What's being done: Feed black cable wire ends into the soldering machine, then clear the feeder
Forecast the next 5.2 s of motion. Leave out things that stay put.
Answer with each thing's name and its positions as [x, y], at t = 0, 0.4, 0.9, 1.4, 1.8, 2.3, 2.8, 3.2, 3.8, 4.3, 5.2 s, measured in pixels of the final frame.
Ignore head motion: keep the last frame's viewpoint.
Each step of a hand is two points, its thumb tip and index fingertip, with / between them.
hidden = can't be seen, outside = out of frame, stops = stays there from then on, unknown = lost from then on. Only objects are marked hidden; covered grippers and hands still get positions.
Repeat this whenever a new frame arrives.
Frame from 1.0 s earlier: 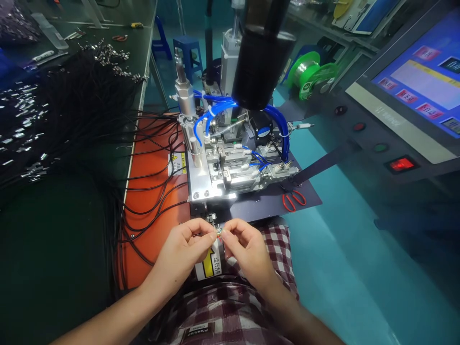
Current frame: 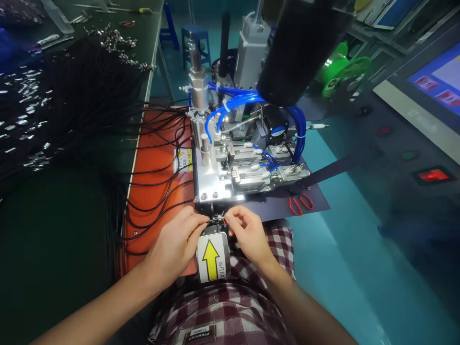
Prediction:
right hand: [226, 213]/[228, 221] [222, 212]/[225, 220] [222, 212]/[225, 221] [223, 213]/[226, 221] [222, 212]/[225, 220] [222, 212]/[225, 222] [222, 212]/[227, 224] [222, 213]/[226, 223] [225, 213]/[226, 222] [222, 221]/[223, 229] [221, 212]/[221, 217]

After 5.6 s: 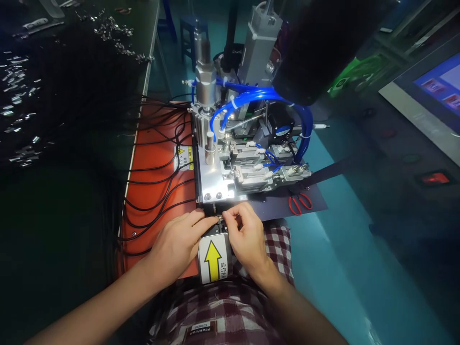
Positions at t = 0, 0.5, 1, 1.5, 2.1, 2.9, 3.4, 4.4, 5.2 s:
black cable with stripped wire ends: [219, 219] [219, 217] [219, 218] [219, 217] [219, 218] [217, 218] [220, 217] [221, 217] [210, 222]
left hand: [202, 228]/[217, 221] [204, 229]/[216, 223] [204, 225]/[218, 222] [204, 225]/[218, 221] [203, 226]/[215, 220] [199, 227]/[208, 227] [207, 233]/[219, 223] [209, 231]/[220, 219] [180, 256]/[180, 228]

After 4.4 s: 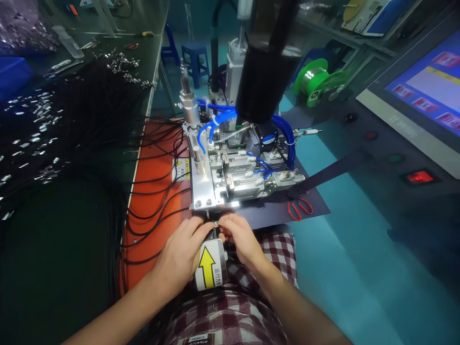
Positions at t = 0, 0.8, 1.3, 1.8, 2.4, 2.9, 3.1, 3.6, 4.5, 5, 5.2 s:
black cable with stripped wire ends: [216, 224] [205, 229] [203, 229] hidden hidden hidden hidden hidden hidden hidden hidden
black cable with stripped wire ends: hidden hidden hidden hidden [198, 259] [225, 244] [227, 245] [226, 250] [220, 245] [219, 240] [219, 239]
left hand: [203, 237]/[215, 226] [176, 262]/[177, 235] [175, 259]/[176, 232] unknown
right hand: [219, 219]/[222, 226] [219, 221]/[221, 227] [248, 217]/[241, 226] [255, 230]/[250, 235] [222, 265]/[220, 249] [242, 239]/[239, 239] [238, 248]/[235, 233] [232, 234]/[238, 244] [228, 241]/[228, 248] [223, 241]/[225, 246] [222, 240]/[222, 246]

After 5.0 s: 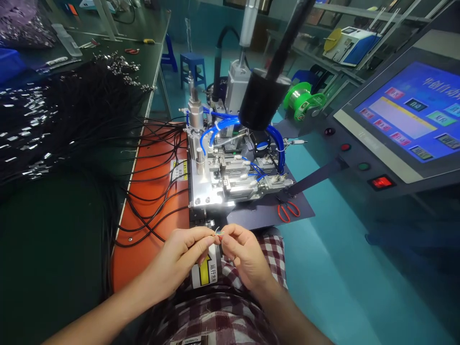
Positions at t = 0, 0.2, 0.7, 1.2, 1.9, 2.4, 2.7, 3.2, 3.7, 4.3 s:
black cable with stripped wire ends: [217, 235] [217, 234] [215, 233] [212, 235] [214, 238] [214, 237] [213, 236] [214, 235] [208, 226] [211, 222]
left hand: [216, 237]/[214, 257] [216, 236]/[219, 248] [214, 232]/[220, 234] [214, 235]/[214, 239] [214, 238]/[214, 245] [214, 237]/[214, 243] [215, 236]/[213, 244] [213, 237]/[215, 240] [200, 226]/[207, 226] [198, 229]/[211, 222]
right hand: [221, 235]/[222, 241] [220, 235]/[219, 241] [218, 235]/[219, 244] [212, 240]/[214, 251] [218, 236]/[220, 244] [217, 235]/[219, 243] [219, 234]/[217, 238] [219, 234]/[219, 243] [217, 221]/[220, 228] [216, 219]/[219, 226]

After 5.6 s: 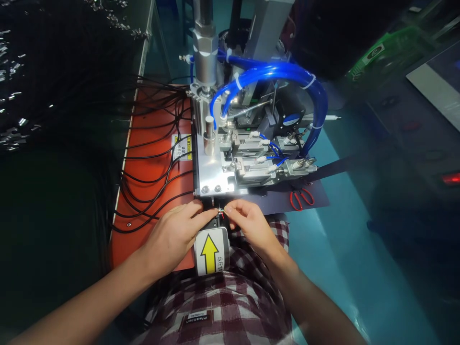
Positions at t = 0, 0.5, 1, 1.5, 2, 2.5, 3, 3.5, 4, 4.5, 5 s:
left hand: [205, 219]/[218, 212] [205, 219]/[218, 212] [205, 219]/[218, 212] [205, 219]/[217, 212] [206, 221]/[217, 212] [207, 221]/[217, 212] [204, 220]/[217, 212] [204, 221]/[219, 211] [204, 218]/[218, 210] [204, 220]/[217, 216] [199, 219]/[211, 219]

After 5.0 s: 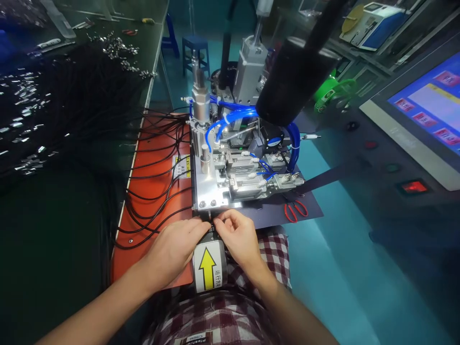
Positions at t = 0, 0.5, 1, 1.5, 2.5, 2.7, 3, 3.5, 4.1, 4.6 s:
black cable with stripped wire ends: [212, 224] [213, 225] [213, 225] [213, 226] [213, 226] [215, 225] [216, 225] [216, 225] [203, 230] [189, 221]
left hand: [199, 233]/[209, 233] [202, 235]/[210, 233] [201, 234]/[209, 233] [201, 234]/[210, 231] [195, 243]/[210, 230] [199, 240]/[213, 228] [202, 240]/[215, 227] [201, 237]/[215, 228] [182, 263]/[181, 234] [180, 244]/[181, 220]
right hand: [217, 219]/[219, 225] [221, 221]/[223, 227] [223, 228]/[224, 238] [221, 218]/[222, 230] [221, 219]/[222, 229] [222, 219]/[222, 228] [222, 220]/[222, 228] [220, 219]/[222, 229] [220, 220]/[221, 230] [239, 222]/[233, 231]

